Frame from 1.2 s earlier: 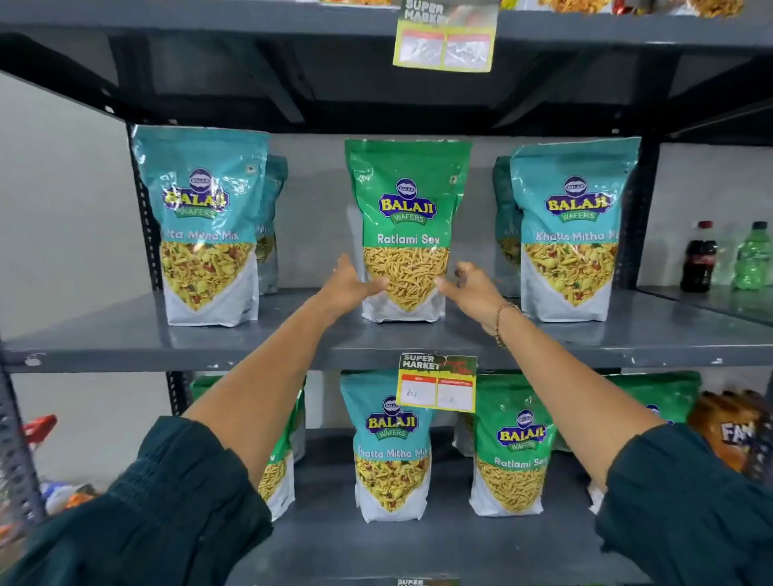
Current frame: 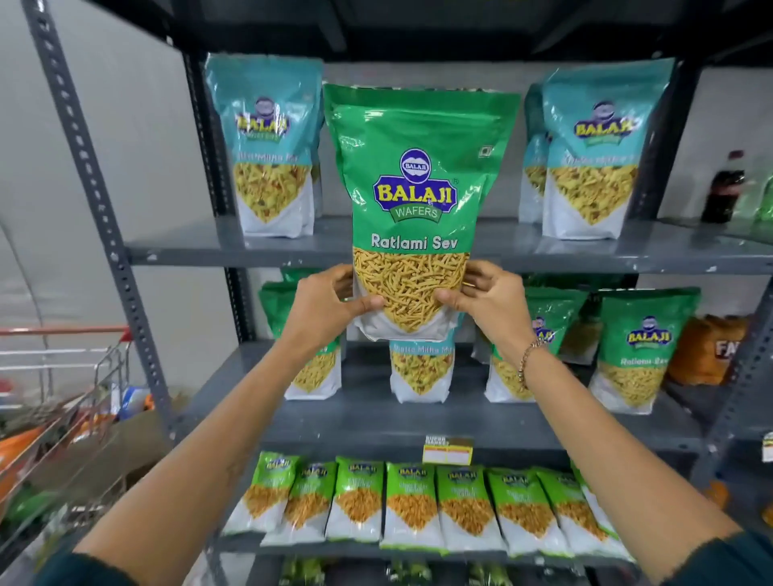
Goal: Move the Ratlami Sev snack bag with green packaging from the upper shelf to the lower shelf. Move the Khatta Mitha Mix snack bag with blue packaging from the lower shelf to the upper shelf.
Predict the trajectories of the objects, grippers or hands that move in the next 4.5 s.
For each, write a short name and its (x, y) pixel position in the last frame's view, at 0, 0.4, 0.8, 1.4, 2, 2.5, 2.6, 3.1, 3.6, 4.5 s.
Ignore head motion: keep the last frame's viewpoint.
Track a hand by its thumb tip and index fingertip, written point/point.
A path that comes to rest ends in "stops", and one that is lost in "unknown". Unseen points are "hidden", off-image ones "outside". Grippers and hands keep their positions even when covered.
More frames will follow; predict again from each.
green Ratlami Sev snack bag: (414, 211) (377, 333) (352, 346) (346, 350) stops
blue Khatta Mitha Mix snack bag: (423, 355) (423, 355) (423, 355) (423, 355) (423, 355) (423, 331) (423, 329) (450, 346) (500, 364) (466, 126)
left hand: (386, 302)/(371, 274) (357, 400)/(332, 371) (339, 397)/(316, 377) (333, 396)/(315, 380) (410, 392)/(411, 382) (407, 370)/(389, 357) (411, 360)/(393, 356) (418, 388)/(415, 373) (452, 414)/(444, 394) (427, 196)/(419, 183)
right hand: (435, 294)/(448, 267) (397, 399)/(412, 376) (369, 396)/(383, 376) (362, 393)/(374, 376) (446, 364)/(448, 374) (432, 379)/(447, 367) (434, 378)/(448, 369) (455, 400)/(474, 392) (499, 434)/(522, 420) (475, 206)/(491, 195)

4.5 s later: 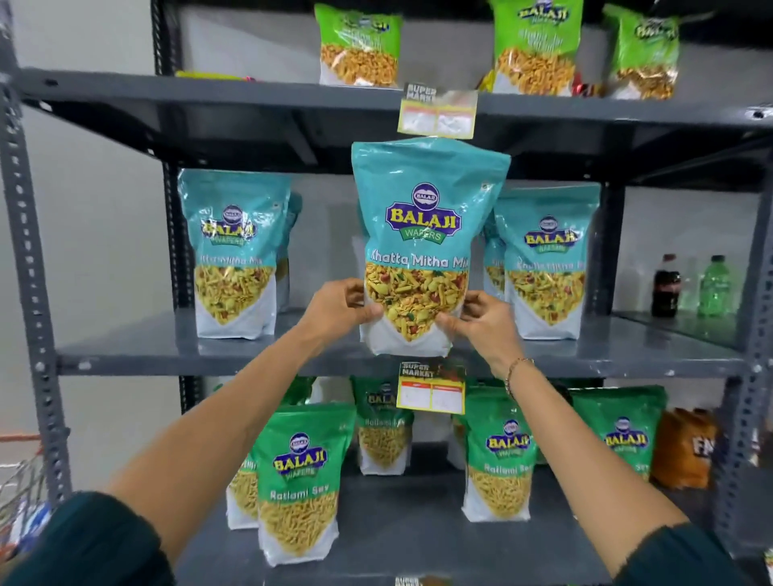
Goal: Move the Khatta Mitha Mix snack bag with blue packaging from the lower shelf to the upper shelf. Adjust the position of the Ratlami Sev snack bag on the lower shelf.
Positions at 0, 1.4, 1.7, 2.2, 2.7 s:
blue Khatta Mitha Mix snack bag: (420, 246) (397, 263) stops
left hand: (386, 310)/(379, 295) (364, 295)/(356, 290) (360, 317)/(368, 323) (285, 506)/(278, 500) (289, 535)/(259, 510)
right hand: (434, 319)/(450, 306) (436, 294)/(441, 289) (415, 316)/(411, 320) (351, 517)/(347, 520) (320, 532)/(332, 500)

